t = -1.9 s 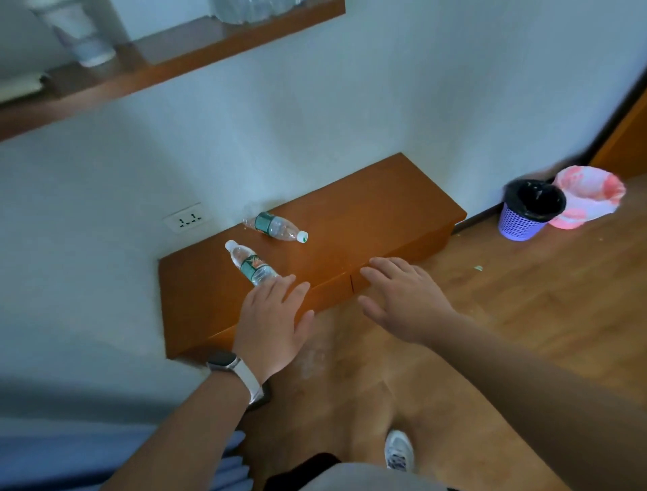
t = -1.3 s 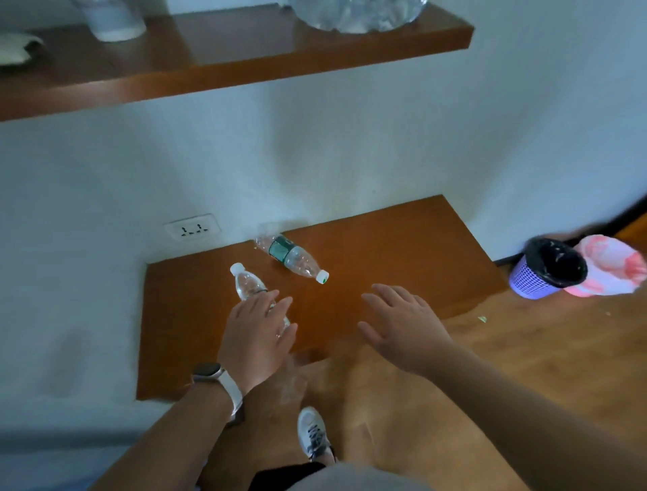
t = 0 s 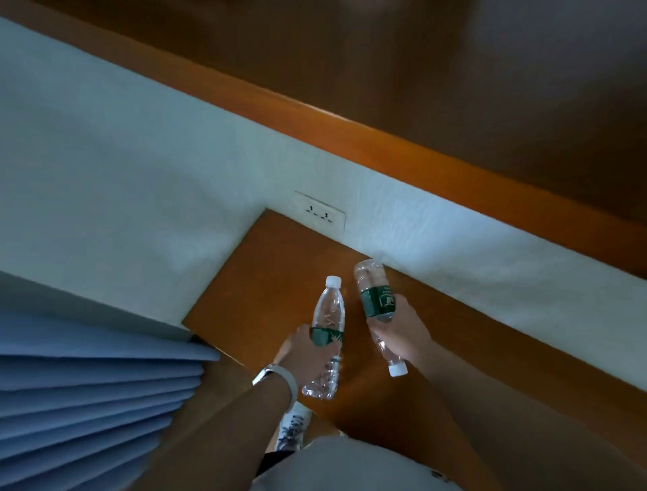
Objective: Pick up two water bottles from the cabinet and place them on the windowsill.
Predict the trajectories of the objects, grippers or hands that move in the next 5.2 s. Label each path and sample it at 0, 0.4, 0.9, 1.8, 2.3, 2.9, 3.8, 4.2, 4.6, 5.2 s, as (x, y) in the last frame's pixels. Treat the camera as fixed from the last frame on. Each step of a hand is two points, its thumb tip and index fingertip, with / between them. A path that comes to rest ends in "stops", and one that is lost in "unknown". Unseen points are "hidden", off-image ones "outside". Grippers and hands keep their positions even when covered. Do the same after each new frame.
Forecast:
green-label water bottle with white cap: (327, 337) (318, 341) (261, 375) outside outside outside outside outside outside outside
green-label water bottle with white cap: (380, 312) (373, 318) (329, 340) outside outside outside outside outside outside outside
left hand: (339, 342)/(321, 338) (335, 353)/(316, 350) (278, 388)/(259, 387) outside outside outside outside unknown
right hand: (369, 324)/(383, 305) (363, 331)/(373, 308) (322, 357)/(325, 327) outside outside outside outside outside outside outside

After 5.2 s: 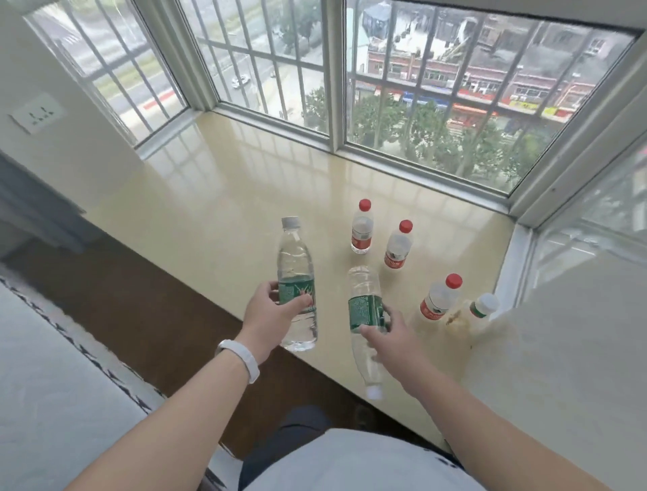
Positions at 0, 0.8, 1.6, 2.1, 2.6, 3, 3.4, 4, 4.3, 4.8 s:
green-label water bottle with white cap: (296, 288) (323, 266) (337, 284) (339, 288) (341, 284) (368, 303) (429, 323) (470, 339) (468, 347) (469, 350)
green-label water bottle with white cap: (367, 324) (373, 326) (377, 336) (387, 325) (386, 317) (404, 340) (449, 369) (463, 379) stops
left hand: (310, 297)/(293, 286) (324, 282)/(322, 265) (336, 298)/(337, 283) (337, 302)/(338, 286) (338, 298)/(339, 282) (362, 319)/(368, 302) (420, 344)/(426, 322) (463, 355)/(469, 334) (462, 363)/(472, 340) (458, 363)/(470, 340)
right hand: (359, 327)/(376, 306) (362, 331)/(376, 324) (379, 350)/(385, 325) (388, 322)/(391, 357) (390, 310)/(389, 322) (401, 336)/(410, 348) (432, 360)/(462, 378) (445, 366)/(477, 390) (446, 366)/(473, 395) (444, 370)/(472, 399)

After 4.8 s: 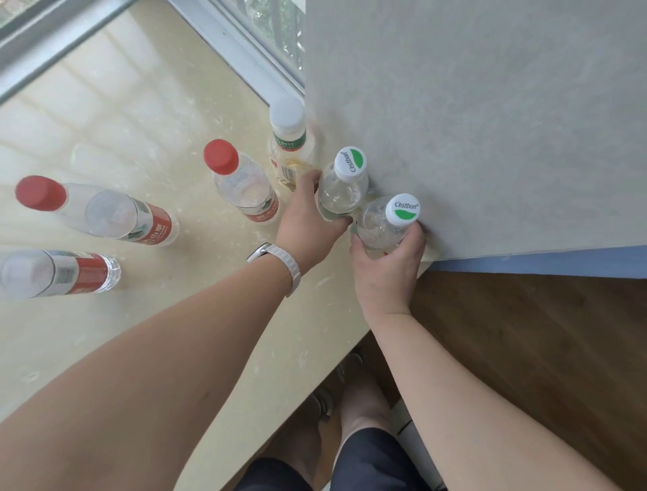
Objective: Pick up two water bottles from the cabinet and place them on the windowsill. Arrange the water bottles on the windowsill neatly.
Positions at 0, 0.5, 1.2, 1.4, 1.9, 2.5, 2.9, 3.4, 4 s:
red-label water bottle with red cap: (42, 273) (42, 273) (42, 273) (42, 273) (42, 273) (27, 264) (18, 287) (108, 302) (266, 262)
red-label water bottle with red cap: (109, 214) (109, 214) (109, 214) (109, 214) (109, 214) (54, 209) (67, 213) (202, 253) (337, 268)
left hand: (352, 214)/(325, 177) (290, 286)/(281, 244) (69, 393)/(36, 353) (37, 385)/outside (18, 303)/outside (23, 258)/outside (19, 282)/outside (118, 310)/(73, 280) (287, 278)/(258, 234)
right hand: (354, 237)/(399, 219) (354, 291)/(383, 267) (173, 340)/(186, 280) (128, 322)/(149, 259) (91, 258)/(113, 184) (64, 240)/(55, 200) (69, 247)/(75, 202) (185, 292)/(202, 251) (310, 289)/(344, 264)

